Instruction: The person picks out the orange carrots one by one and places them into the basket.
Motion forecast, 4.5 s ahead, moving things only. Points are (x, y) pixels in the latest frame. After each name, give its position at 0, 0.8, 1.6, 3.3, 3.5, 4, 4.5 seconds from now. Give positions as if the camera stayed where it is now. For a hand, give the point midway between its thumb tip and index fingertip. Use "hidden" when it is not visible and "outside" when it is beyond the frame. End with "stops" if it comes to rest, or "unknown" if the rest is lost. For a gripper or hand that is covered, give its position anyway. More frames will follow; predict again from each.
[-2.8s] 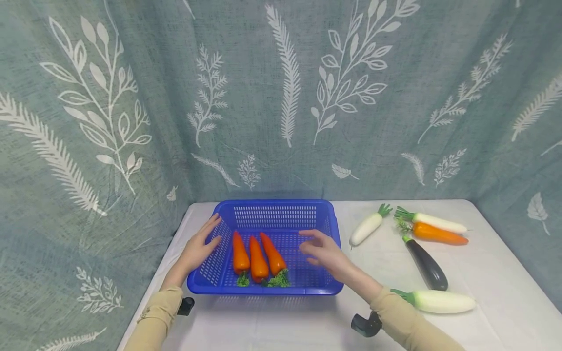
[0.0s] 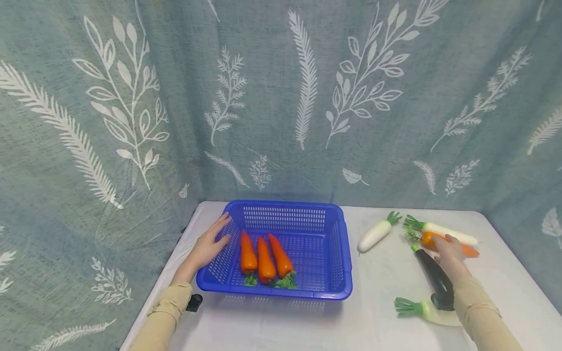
orange carrot with green top: (446, 245) hidden (447, 250) (447, 247) (446, 246) (440, 245) (427, 240)

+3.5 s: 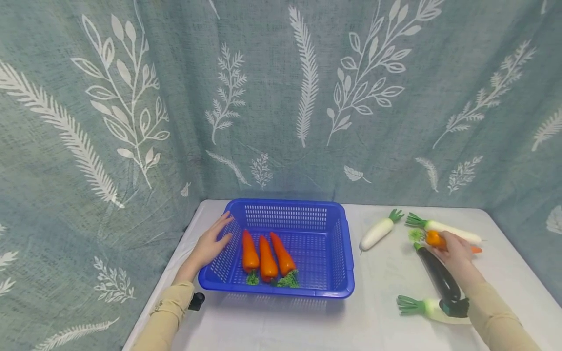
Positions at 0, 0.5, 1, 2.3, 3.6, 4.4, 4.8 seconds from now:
orange carrot with green top: (450, 243) (444, 242) (430, 237) (393, 231) (366, 233) (347, 230) (336, 230)
right hand: (418, 243) (415, 243) (407, 226) (374, 222) (351, 224) (333, 223) (323, 224)

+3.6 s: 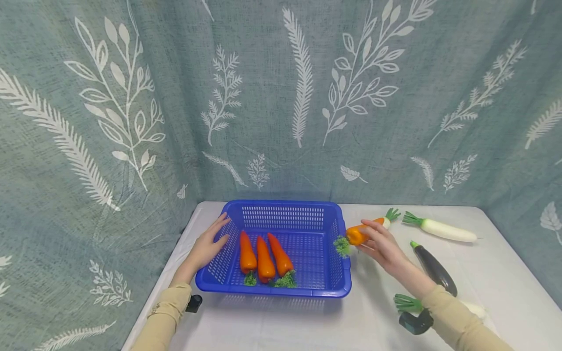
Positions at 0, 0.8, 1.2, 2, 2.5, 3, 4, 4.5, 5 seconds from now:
orange carrot with green top: (363, 232) (343, 229) (333, 229) (312, 240) (305, 250) (302, 252) (297, 252) stops
right hand: (347, 223) (330, 222) (319, 223) (298, 234) (291, 243) (286, 246) (280, 253) stops

